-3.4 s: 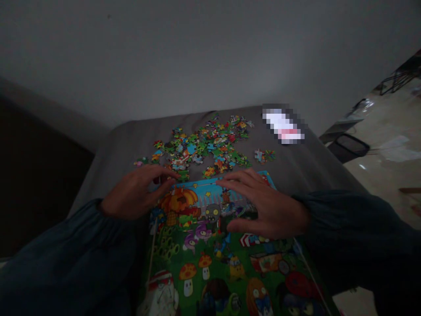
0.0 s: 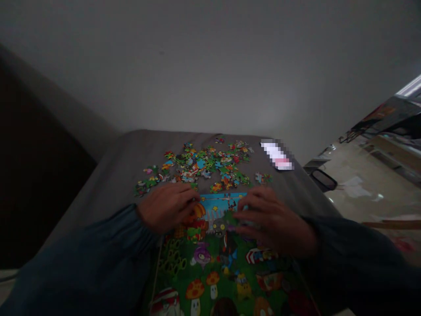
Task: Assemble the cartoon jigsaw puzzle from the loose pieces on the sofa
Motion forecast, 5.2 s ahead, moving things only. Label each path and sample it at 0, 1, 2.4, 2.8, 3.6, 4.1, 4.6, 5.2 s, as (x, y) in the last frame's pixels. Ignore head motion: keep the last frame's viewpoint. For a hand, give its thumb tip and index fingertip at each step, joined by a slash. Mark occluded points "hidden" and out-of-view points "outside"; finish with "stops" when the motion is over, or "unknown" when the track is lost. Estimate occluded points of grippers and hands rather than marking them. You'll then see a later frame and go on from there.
left hand: (194, 203)/(198, 204) (202, 208)/(203, 210) (205, 214)/(205, 214) (206, 214)/(205, 214) (207, 214)/(205, 214) (206, 211)/(204, 212) (186, 190)/(193, 183) (182, 191)/(191, 183)
right hand: (234, 226)/(232, 215) (215, 253)/(227, 245) (223, 252)/(214, 235) (223, 263)/(214, 244) (224, 267)/(214, 248) (226, 264)/(215, 246) (232, 206)/(222, 197) (221, 186)/(220, 183)

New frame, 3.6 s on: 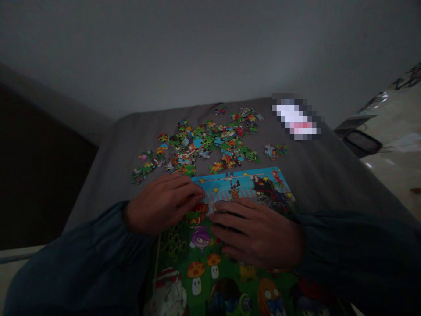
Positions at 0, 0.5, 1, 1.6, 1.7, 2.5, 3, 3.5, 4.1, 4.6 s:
blue edge puzzle piece: hidden hidden hidden hidden hidden hidden (145, 158) (154, 158) (170, 160) (175, 185)
left hand: (201, 198)/(202, 198) (200, 196)/(201, 196) (181, 174)/(189, 165) (180, 174)/(188, 165) (180, 174)/(189, 165) (145, 156)/(147, 148) (150, 155)/(144, 153) unknown
right hand: (222, 251)/(212, 231) (223, 249)/(212, 231) (230, 188)/(219, 179) (220, 165)/(218, 163) (224, 161)/(221, 159) (227, 164)/(221, 159) (233, 158)/(224, 155) (232, 161)/(222, 160) (230, 164)/(220, 164) (230, 166)/(221, 167)

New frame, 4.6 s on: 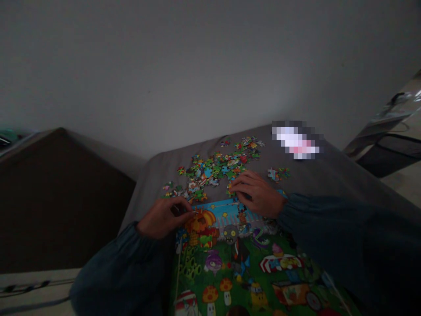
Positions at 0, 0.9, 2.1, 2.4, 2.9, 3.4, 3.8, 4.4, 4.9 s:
left hand: (196, 214)/(190, 215) (188, 213)/(193, 212) (191, 220)/(183, 211) (187, 211)/(176, 209) (203, 205)/(191, 213) (203, 205)/(194, 214) stops
right hand: (237, 192)/(229, 193) (236, 193)/(230, 194) (236, 193)/(229, 195) (237, 190)/(230, 190) (225, 153)/(220, 147) unknown

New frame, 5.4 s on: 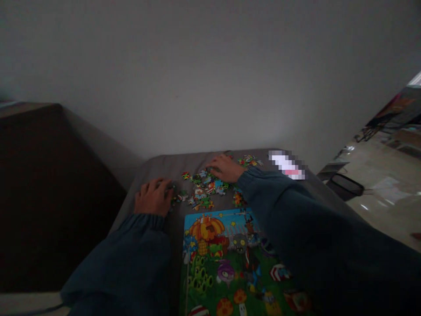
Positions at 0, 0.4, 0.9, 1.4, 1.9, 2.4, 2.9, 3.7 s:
small stack of puzzle pieces: hidden hidden hidden hidden hidden hidden (190, 177) (204, 190)
left hand: (171, 188)/(171, 180) (198, 206)/(202, 192) (190, 197)/(185, 185) (193, 201)/(193, 187) (195, 192)/(197, 179) (198, 190)/(195, 185) (191, 181)/(187, 173) (204, 190)/(199, 190)
right hand: (211, 173)/(205, 170) (228, 202)/(217, 191) (227, 211)/(217, 202) (228, 201)/(222, 191) (224, 216)/(212, 210) (225, 214)/(215, 209) (225, 215)/(215, 214) (242, 183)/(240, 183)

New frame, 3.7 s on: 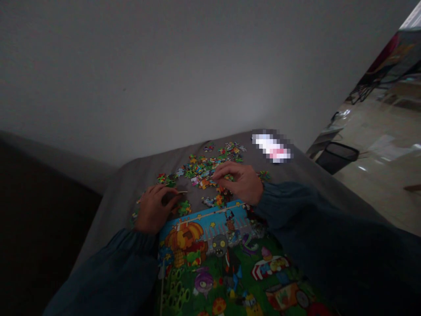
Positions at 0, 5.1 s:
right hand: (215, 182)/(213, 182) (225, 169)/(217, 160)

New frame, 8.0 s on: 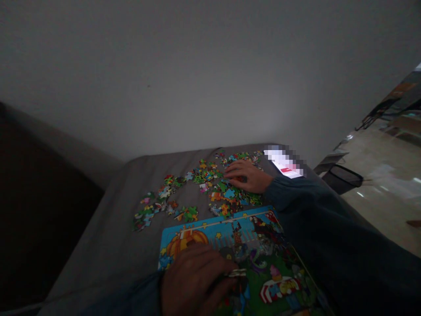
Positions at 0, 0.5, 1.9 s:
small stack of puzzle pieces: (237, 273) (236, 272) (231, 255)
left hand: (240, 281)/(237, 275) (239, 283)/(236, 275) (230, 261)/(231, 249)
right hand: (229, 182)/(223, 179) (187, 203)/(180, 196) (245, 242)/(241, 238)

